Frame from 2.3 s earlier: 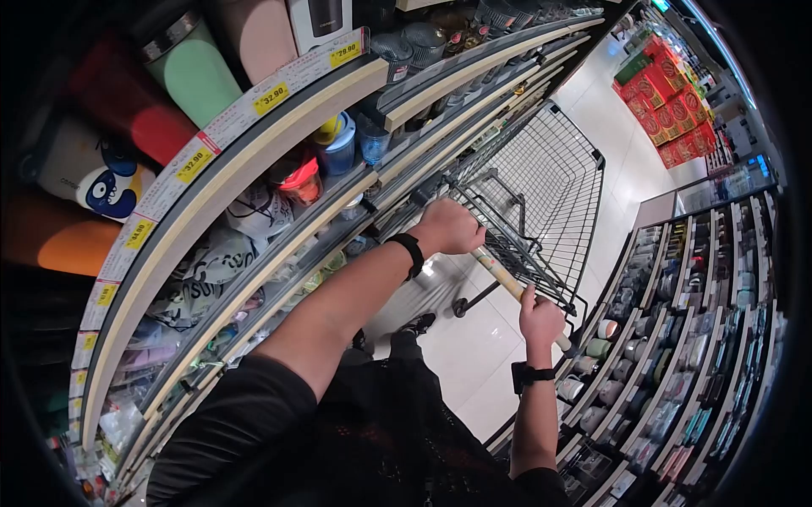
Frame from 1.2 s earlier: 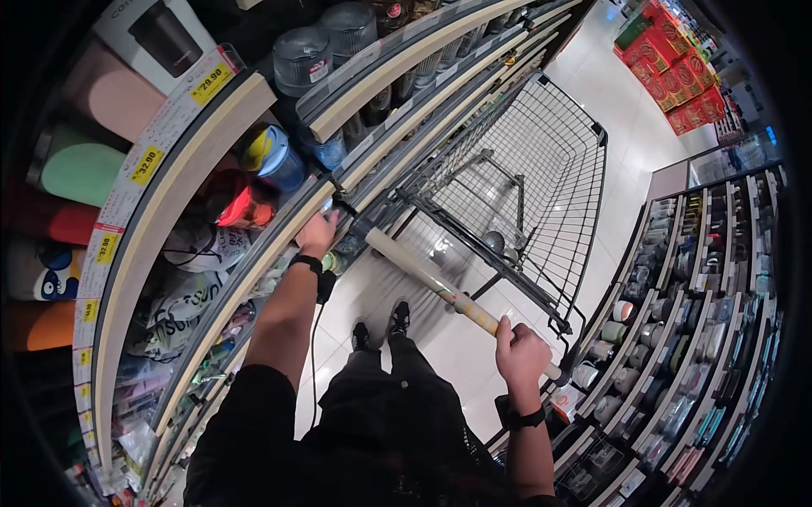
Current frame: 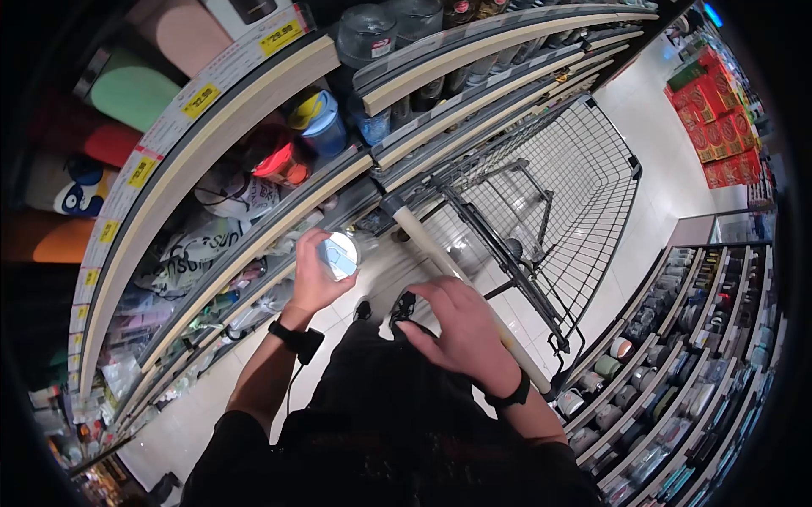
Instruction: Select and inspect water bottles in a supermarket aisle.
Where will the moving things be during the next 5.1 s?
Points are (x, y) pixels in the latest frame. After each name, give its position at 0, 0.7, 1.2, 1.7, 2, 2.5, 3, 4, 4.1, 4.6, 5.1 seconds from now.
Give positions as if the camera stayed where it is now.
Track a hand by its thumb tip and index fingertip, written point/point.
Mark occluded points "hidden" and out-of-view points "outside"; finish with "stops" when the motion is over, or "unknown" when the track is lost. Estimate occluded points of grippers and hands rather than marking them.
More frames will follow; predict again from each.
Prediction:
clear plastic water bottle: (334, 262) (373, 317) (394, 296) (375, 329) (388, 353) (378, 380) (374, 399) (368, 391) (369, 392) (364, 393) (350, 379)
white and blue bottle lid with straw and infuser: (339, 253) (349, 263) (395, 200) (417, 232) (431, 283) (417, 318) (397, 339) (402, 338) (404, 338) (408, 348) (413, 348)
left hand: (348, 270)/(326, 234) (369, 344)/(327, 236) (376, 357)/(334, 201) (389, 374)/(356, 211) (390, 373)/(374, 228) (385, 378)/(376, 247) (383, 384)/(368, 264) (380, 386)/(364, 270) (380, 386)/(366, 271) (382, 380)/(361, 286) (377, 368)/(362, 287)
right hand: (411, 325)/(421, 290) (363, 352)/(383, 234) (393, 288)/(428, 202) (432, 290)/(477, 168) (426, 362)/(471, 253) (443, 408)/(436, 340) (462, 403)/(429, 312) (442, 326)/(405, 271) (446, 325)/(405, 278) (448, 327)/(400, 305) (468, 334)/(422, 304)

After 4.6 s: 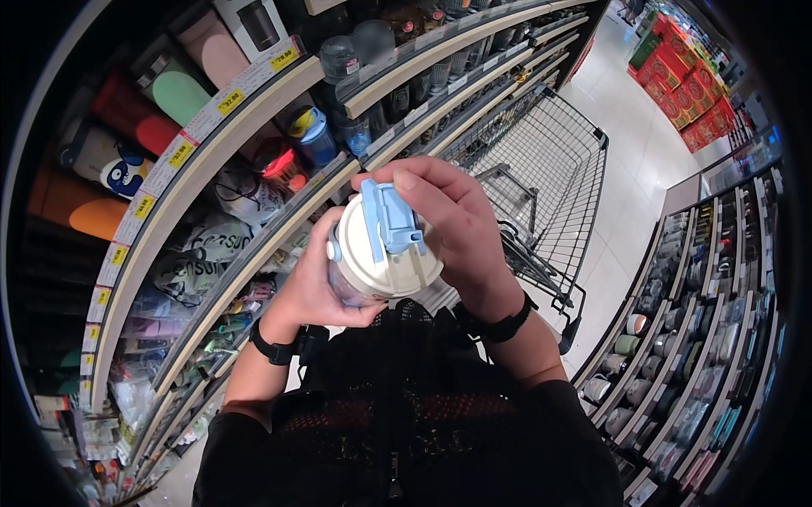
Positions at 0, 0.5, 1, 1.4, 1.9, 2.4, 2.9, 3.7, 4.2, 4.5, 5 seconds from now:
clear plastic water bottle: (357, 290) (343, 275) (342, 266) (342, 282) (335, 287) (344, 310) (359, 307) (346, 288) (346, 281) (349, 292) (355, 299)
white and blue bottle lid with straw and infuser: (388, 241) (392, 239) (353, 205) (377, 224) (370, 232) (367, 242) (376, 223) (379, 209) (386, 214) (388, 227) (393, 264)
left hand: (379, 309)/(349, 207) (373, 297)/(349, 205) (365, 290)/(320, 182) (372, 308)/(343, 190) (376, 312)/(339, 192) (367, 334)/(343, 200) (335, 332)/(375, 233) (354, 319)/(345, 213) (378, 298)/(346, 200) (375, 302)/(346, 207) (378, 313)/(355, 219)
right hand: (401, 179)/(369, 180) (417, 183)/(383, 171) (413, 252)/(412, 173) (356, 300)/(386, 200) (350, 326)/(388, 282) (358, 322)/(405, 217) (380, 307)/(388, 164) (406, 295)/(373, 180) (385, 315)/(387, 213) (393, 327)/(392, 227) (489, 209)/(422, 207)

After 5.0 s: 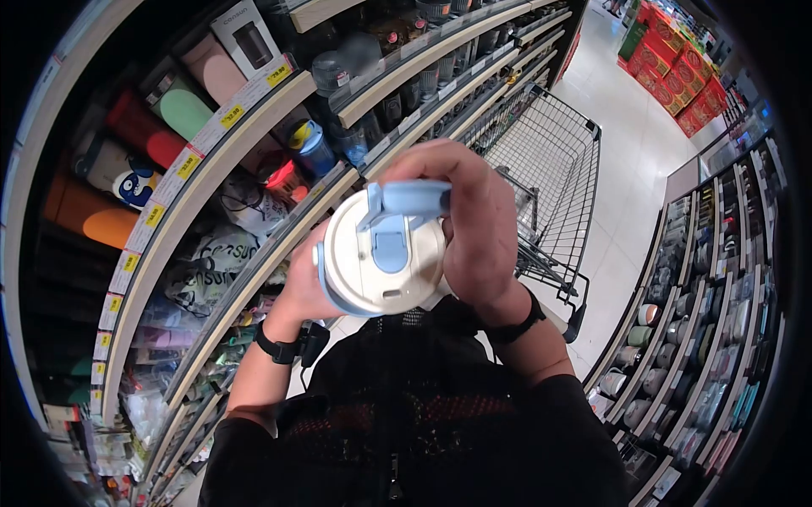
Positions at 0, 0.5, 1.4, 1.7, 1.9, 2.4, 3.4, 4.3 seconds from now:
clear plastic water bottle: (355, 292) (360, 292) (361, 299) (360, 296) (359, 293) (350, 295) (338, 310) (342, 289)
white and blue bottle lid with straw and infuser: (383, 247) (378, 248) (384, 262) (382, 258) (380, 255) (367, 254) (349, 276) (370, 248)
left hand: (378, 304)/(352, 216) (383, 311)/(363, 224) (378, 301)/(355, 225) (381, 301)/(357, 223) (379, 299)/(355, 223) (370, 305)/(346, 224) (352, 260)/(348, 221) (375, 290)/(332, 218)
right hand: (449, 170)/(397, 182) (436, 134)/(357, 160) (421, 137)/(352, 176) (416, 141)/(353, 175) (413, 138)/(351, 167) (407, 158)/(347, 160) (396, 332)/(333, 298) (343, 320)/(366, 286)

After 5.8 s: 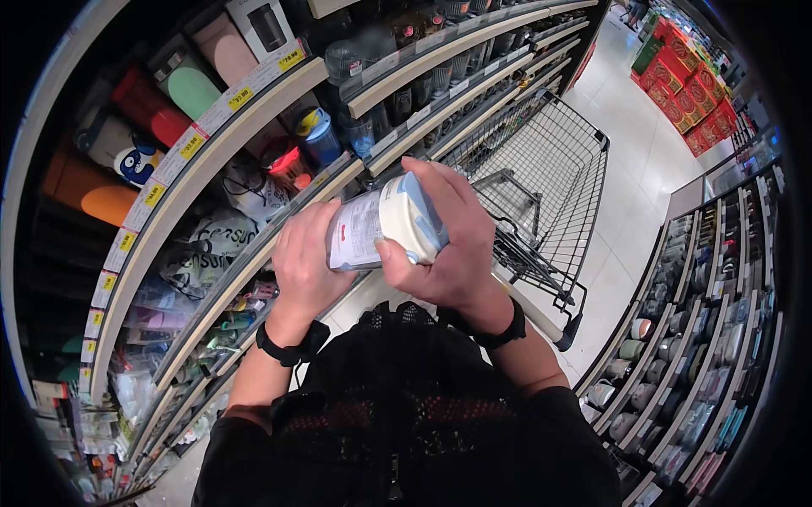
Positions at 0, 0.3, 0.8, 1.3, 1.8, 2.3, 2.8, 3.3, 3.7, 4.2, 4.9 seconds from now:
clear plastic water bottle: (355, 234) (362, 232) (351, 248) (345, 230) (346, 220) (348, 207) (354, 217) (363, 241) (351, 243) (331, 249) (304, 251)
white and blue bottle lid with straw and infuser: (412, 219) (417, 216) (401, 219) (391, 192) (390, 196) (398, 177) (407, 193) (446, 185) (477, 137) (480, 140) (474, 180)
left hand: (348, 246)/(334, 199) (367, 243)/(349, 195) (372, 280)/(363, 206) (361, 257)/(347, 193) (360, 244)/(348, 180) (353, 237)/(342, 173) (367, 250)/(354, 182) (354, 298)/(363, 212) (340, 302)/(344, 213) (331, 317)/(330, 224) (324, 316)/(316, 238)
right hand: (388, 242)/(412, 160) (397, 235)/(419, 156) (389, 272)/(385, 136) (387, 253)/(374, 134) (385, 246)/(370, 145) (373, 232)/(387, 112) (391, 235)/(398, 142) (445, 245)/(411, 118) (488, 180)/(457, 76) (535, 110)/(472, 90) (539, 189)/(499, 105)

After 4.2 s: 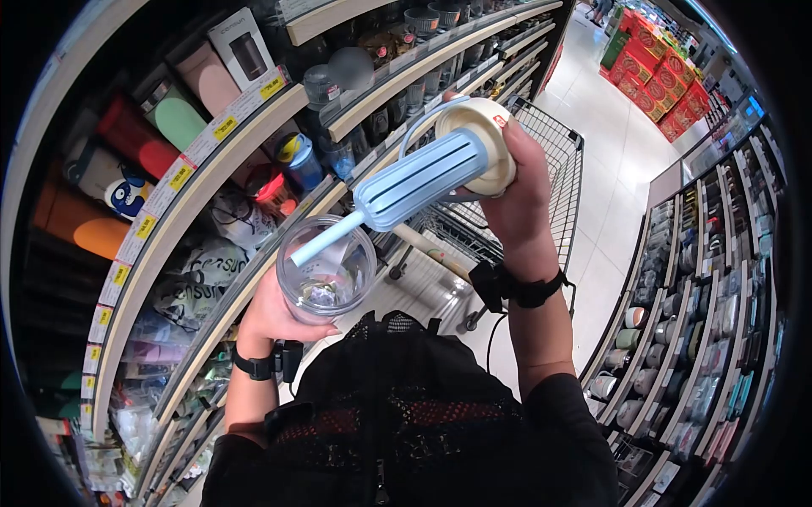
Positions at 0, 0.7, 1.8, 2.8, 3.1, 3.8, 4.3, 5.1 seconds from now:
clear plastic water bottle: (325, 271) (299, 275) (303, 265) (306, 264) (326, 286) (343, 314) (352, 289) (358, 272)
white and blue bottle lid with straw and infuser: (459, 155) (457, 193) (476, 191) (446, 182) (478, 167) (551, 254) (402, 299) (391, 187)
left hand: (331, 337)/(321, 247) (323, 337)/(309, 262) (332, 325)/(310, 244) (337, 322)/(315, 246) (341, 316)/(309, 248) (346, 325)/(321, 251) (359, 322)/(342, 243) (324, 279)/(384, 243)
right hand: (508, 122)/(448, 108) (518, 195)/(474, 120) (535, 203)/(513, 127) (498, 168)/(425, 158) (538, 157)/(471, 138) (581, 375)/(639, 136) (402, 377)/(354, 258) (399, 224)/(356, 152)

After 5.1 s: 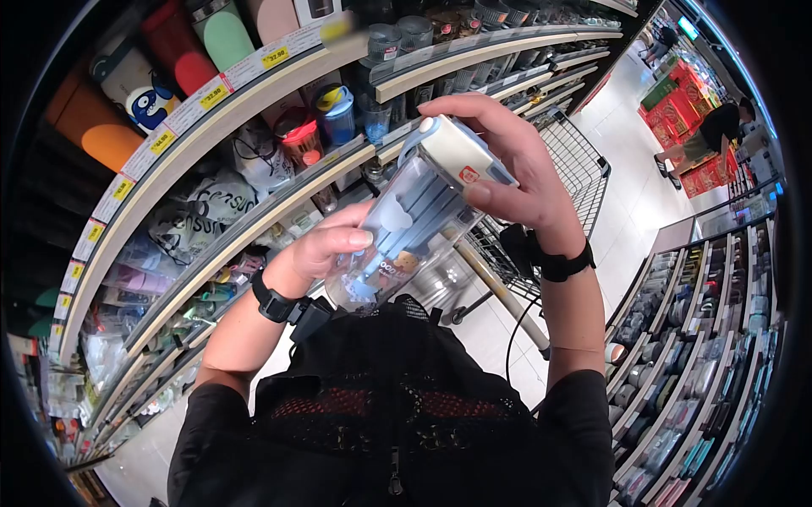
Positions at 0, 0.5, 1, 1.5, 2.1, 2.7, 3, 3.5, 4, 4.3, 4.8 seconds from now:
clear plastic water bottle: (396, 234) (417, 191) (419, 172) (437, 164) (437, 176) (439, 181) (448, 182) (443, 191) (447, 200) (452, 204) (462, 199)
white and blue bottle lid with straw and infuser: (463, 155) (470, 137) (534, 124) (556, 115) (574, 113) (579, 118) (586, 130) (598, 170) (599, 177) (600, 182) (591, 189)
left hand: (355, 234)/(418, 213) (416, 246)/(389, 170) (319, 172)/(383, 164) (352, 242)/(372, 131) (366, 323)/(340, 143) (386, 295)/(336, 156) (390, 266)/(346, 156) (368, 267)/(368, 152) (381, 295)/(363, 162) (394, 285)/(359, 153) (387, 283)/(361, 127)
right hand: (461, 194)/(435, 110) (445, 156)/(453, 104) (503, 159)/(505, 76) (551, 125)/(523, 69) (574, 125)/(536, 58) (591, 143)/(542, 60) (589, 155)/(547, 68) (579, 229)/(578, 90) (573, 232)/(581, 101) (579, 234)/(579, 104) (570, 224)/(577, 116)

